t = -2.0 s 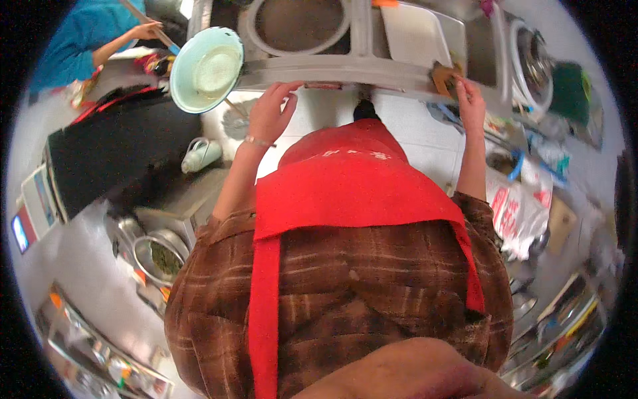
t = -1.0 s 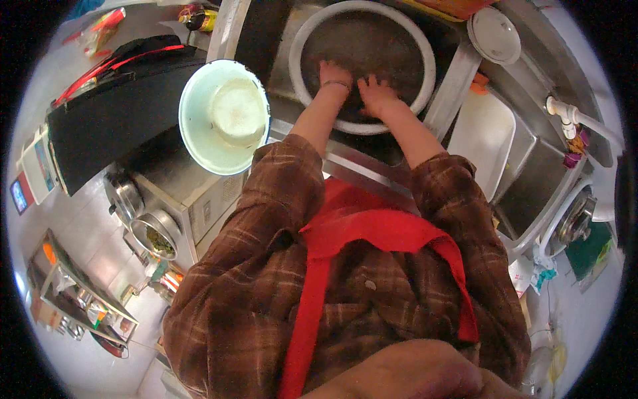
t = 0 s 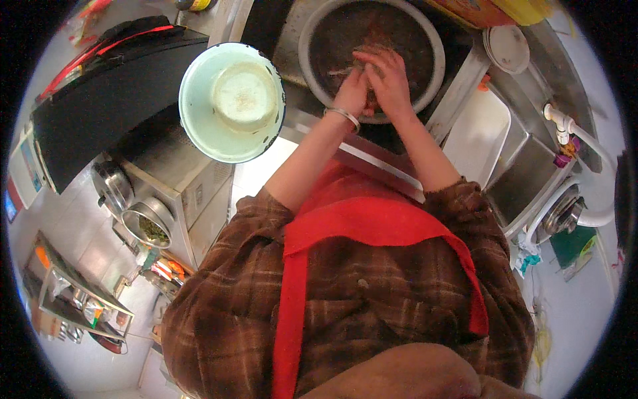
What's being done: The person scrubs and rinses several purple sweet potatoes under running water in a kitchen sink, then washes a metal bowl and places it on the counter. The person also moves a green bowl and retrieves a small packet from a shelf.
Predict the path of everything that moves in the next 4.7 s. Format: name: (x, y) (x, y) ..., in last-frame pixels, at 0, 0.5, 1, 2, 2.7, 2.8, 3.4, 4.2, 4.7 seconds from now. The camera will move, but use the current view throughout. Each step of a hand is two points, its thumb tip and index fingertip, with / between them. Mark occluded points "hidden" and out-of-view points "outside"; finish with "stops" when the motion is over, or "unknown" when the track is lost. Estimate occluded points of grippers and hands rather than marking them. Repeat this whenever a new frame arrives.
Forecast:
long slender purple sweet potato: (373, 58) (360, 80) (356, 65) (364, 71) (370, 73) (368, 77) (358, 69) (351, 84) (355, 73)
brownish-green scrubbing cloth: (371, 54) (354, 56) (384, 68) (390, 40) (368, 63) (370, 60) (398, 58) (355, 57) (384, 57)
left hand: (366, 70)/(372, 67) (361, 77)/(367, 82) (346, 71)/(361, 75) (363, 78)/(367, 75) (360, 72)/(370, 72) (362, 73)/(371, 73) (343, 73)/(355, 77) (350, 77)/(360, 84) (338, 81)/(352, 82)
right hand: (365, 67)/(360, 54) (355, 57)/(348, 52) (379, 72)/(380, 60) (382, 36)/(383, 29) (366, 68)/(366, 57) (366, 62)/(365, 52) (384, 58)/(387, 50) (353, 59)/(346, 50) (376, 54)/(382, 42)

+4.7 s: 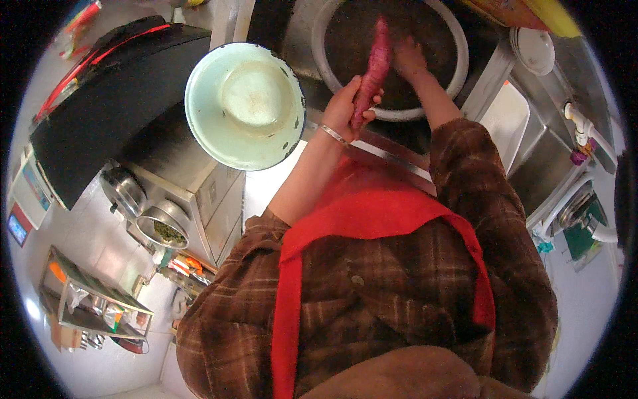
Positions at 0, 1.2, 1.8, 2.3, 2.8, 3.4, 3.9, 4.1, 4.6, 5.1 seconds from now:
long slender purple sweet potato: (376, 70) (371, 69) (382, 52) (408, 95) (378, 53) (393, 58) (376, 78) (373, 71) (379, 70) (384, 81)
brownish-green scrubbing cloth: (401, 48) (407, 44) (381, 38) (435, 48) (413, 56) (382, 58) (405, 38) (406, 52) (381, 46) (418, 41)
left hand: (359, 78)/(373, 79) (358, 70)/(373, 74) (379, 65)/(383, 64) (375, 75)/(396, 72) (393, 60)/(387, 55) (400, 96)/(382, 70) (380, 86)/(385, 86) (362, 70)/(386, 75) (365, 68)/(379, 63) (365, 85)/(380, 85)
right hand: (392, 44)/(398, 32) (395, 50)/(399, 36) (376, 40)/(383, 24) (440, 38)/(435, 36) (406, 61)/(412, 49) (382, 66)/(384, 49) (394, 49)/(401, 33) (394, 57)/(396, 43) (375, 48)/(373, 39) (395, 39)/(404, 28)

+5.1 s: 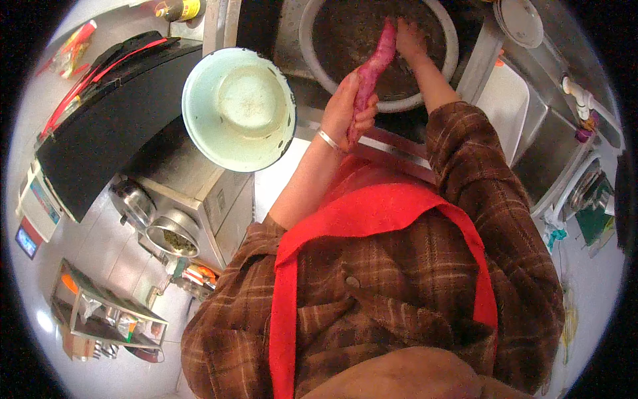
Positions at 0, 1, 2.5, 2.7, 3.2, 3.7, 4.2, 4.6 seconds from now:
long slender purple sweet potato: (372, 72) (376, 105) (505, 104) stops
purple sweet potato with a pale scar: hidden hidden hidden hidden (365, 38) (368, 49) (377, 57) (364, 58)
brownish-green scrubbing cloth: (407, 32) (383, 44) (396, 72) (405, 48) (409, 25) (383, 33) (396, 27) (392, 40)
left hand: (354, 78)/(370, 77) (364, 105)/(371, 91) (365, 47)/(353, 39) (378, 37)/(369, 35) (362, 34)/(370, 34) (364, 45)/(374, 41) (373, 58)/(379, 53) (355, 51)/(365, 43)
right hand: (383, 32)/(392, 21) (386, 39)/(388, 32) (392, 71)/(403, 59) (400, 47)/(415, 36) (401, 29)/(410, 17) (379, 51)/(386, 33) (390, 22)/(395, 12) (390, 46)/(393, 32)

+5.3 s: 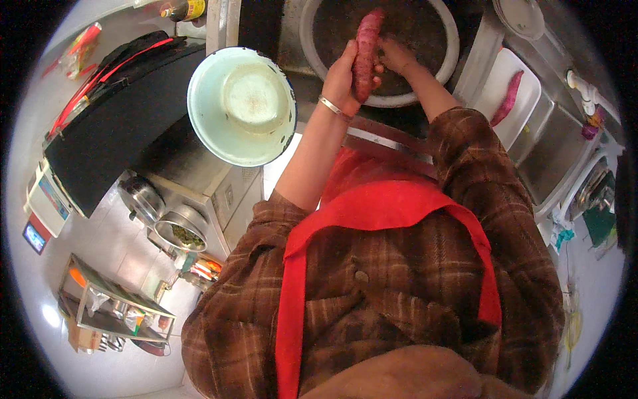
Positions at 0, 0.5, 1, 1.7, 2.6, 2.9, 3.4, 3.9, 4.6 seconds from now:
purple sweet potato with a pale scar: (366, 55) (376, 78) (367, 58) (394, 80) (358, 39) (385, 63) (376, 54) (373, 70) (364, 58)
brownish-green scrubbing cloth: (387, 46) (368, 40) (392, 40) (397, 36) (397, 41) (379, 32) (399, 38) (365, 38) (390, 35)
left hand: (352, 42)/(371, 44) (359, 53)/(376, 53) (351, 48)/(369, 44) (384, 61)/(399, 57) (372, 62)/(351, 42) (394, 82)/(380, 54) (362, 54)/(374, 53) (367, 57)/(377, 52) (361, 50)/(375, 49)
right hand: (383, 50)/(383, 34) (372, 46)/(371, 27) (385, 41)/(382, 24) (397, 34)/(403, 25) (393, 41)/(390, 28) (384, 37)/(381, 23) (391, 43)/(390, 29) (373, 34)/(379, 25) (387, 47)/(391, 32)

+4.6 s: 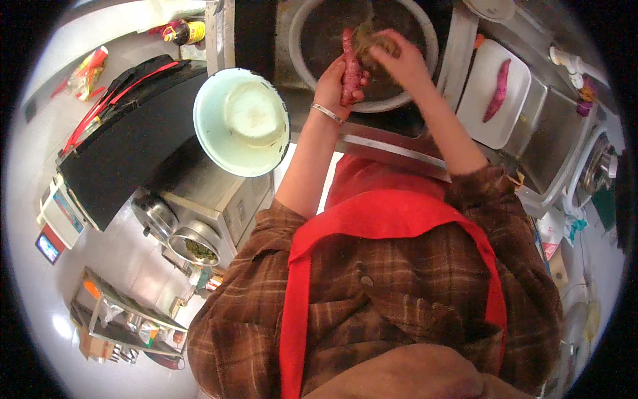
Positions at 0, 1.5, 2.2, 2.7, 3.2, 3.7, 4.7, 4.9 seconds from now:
purple sweet potato with a pale scar: (350, 67) (487, 74) stops
short plump purple sweet potato: hidden hidden hidden hidden (348, 37) (349, 51) (353, 50) (350, 56)
brownish-green scrubbing cloth: (371, 42) (381, 69) (386, 56) (388, 49) (371, 43) (342, 33) (353, 44) (351, 41)
left hand: (345, 60)/(358, 57) (346, 21)/(348, 11) (370, 57)/(362, 46) (363, 49)/(355, 35) (325, 29)/(346, 28) (338, 41)/(349, 35) (338, 39)/(352, 29) (330, 38)/(346, 33)
right hand: (369, 54)/(372, 39) (375, 69)/(382, 59) (383, 48)/(382, 25) (384, 51)/(385, 36) (379, 60)/(373, 45) (345, 45)/(346, 27) (351, 50)/(355, 38) (341, 46)/(348, 39)

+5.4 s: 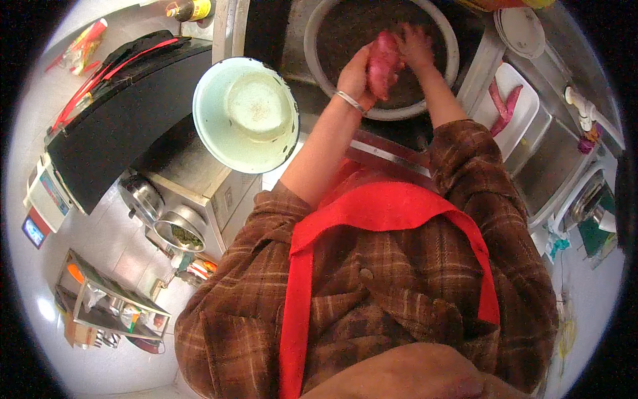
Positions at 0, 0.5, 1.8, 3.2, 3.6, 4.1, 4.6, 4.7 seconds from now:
short plump purple sweet potato: (383, 64) (360, 59) (374, 67) (384, 74) (365, 70) (375, 38) (379, 64) (380, 74)
brownish-green scrubbing cloth: (407, 42) (386, 50) (371, 53) (372, 29) (381, 43) (394, 67) (419, 79) (425, 81)
left hand: (364, 47)/(384, 46) (352, 41)/(363, 36) (365, 44)/(382, 49) (365, 54)/(389, 70) (343, 48)/(375, 54) (354, 23)/(370, 21) (376, 51)/(376, 42) (391, 73)/(380, 57)
right hand: (389, 38)/(395, 28) (377, 69)/(383, 55) (375, 59)/(371, 47) (372, 28)/(371, 16) (376, 62)/(379, 51) (377, 78)/(375, 60) (414, 88)/(404, 72) (418, 89)/(407, 68)

